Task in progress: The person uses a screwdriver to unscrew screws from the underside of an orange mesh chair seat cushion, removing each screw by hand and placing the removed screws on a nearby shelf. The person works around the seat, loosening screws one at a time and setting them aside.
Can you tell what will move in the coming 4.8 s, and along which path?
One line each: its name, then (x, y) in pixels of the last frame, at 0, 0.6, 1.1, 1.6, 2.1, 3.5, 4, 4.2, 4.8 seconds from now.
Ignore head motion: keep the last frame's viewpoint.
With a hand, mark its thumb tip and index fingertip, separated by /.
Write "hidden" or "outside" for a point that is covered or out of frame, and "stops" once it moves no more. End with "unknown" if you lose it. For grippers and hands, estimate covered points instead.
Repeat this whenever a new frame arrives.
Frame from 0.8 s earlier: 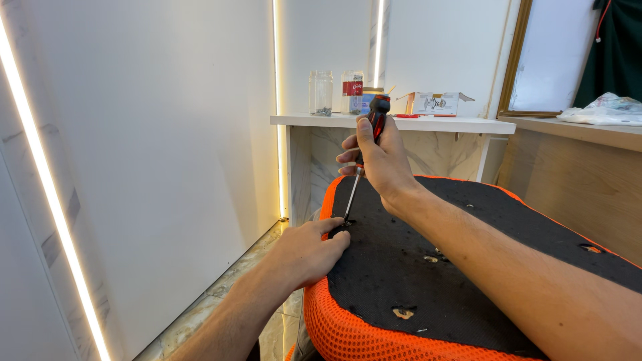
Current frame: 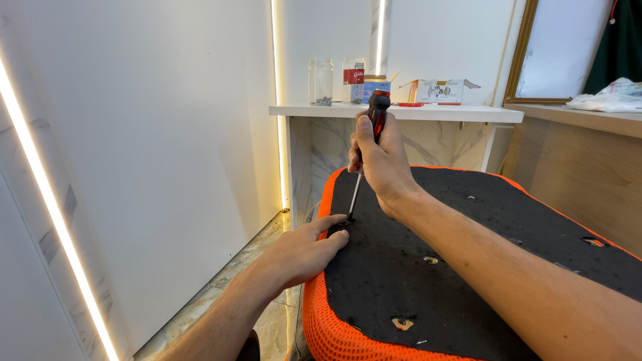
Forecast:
red and black screwdriver: (368, 148) (372, 151) (369, 151) (367, 151) (360, 152) (343, 154) (351, 152) (351, 154) (366, 153)
left hand: (344, 237)/(342, 218) (343, 235)/(334, 217) (344, 234)/(337, 217) (343, 234)/(338, 219) (346, 235)/(337, 222) (344, 192)/(346, 197) (348, 198)/(347, 207) (348, 197)/(348, 206) (348, 208)/(348, 209)
right hand: (362, 116)/(356, 124) (370, 117)/(363, 124) (367, 118)/(358, 124) (363, 121)/(356, 124) (376, 109)/(353, 126) (342, 114)/(326, 134) (349, 90)/(354, 110) (347, 89)/(356, 111) (384, 131)/(357, 143)

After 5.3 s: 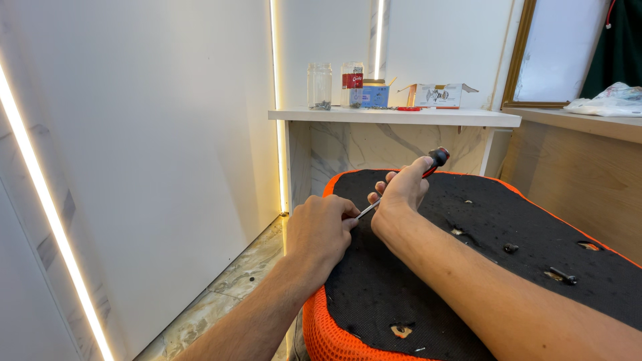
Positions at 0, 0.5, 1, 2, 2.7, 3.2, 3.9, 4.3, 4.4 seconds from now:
red and black screwdriver: (399, 183) (381, 162) (367, 156) (362, 157) (360, 156) (359, 156) (362, 156) stops
left hand: (355, 219)/(356, 213) (354, 221)/(351, 216) (357, 222)/(351, 216) (352, 231)/(339, 215) (352, 230)/(342, 227) stops
right hand: (432, 158)/(402, 170) (409, 131)/(376, 146) (389, 123)/(356, 144) (378, 120)/(362, 149) (387, 122)/(356, 146) (382, 121)/(358, 148) (391, 122)/(361, 147) (390, 120)/(358, 143) (392, 120)/(357, 142)

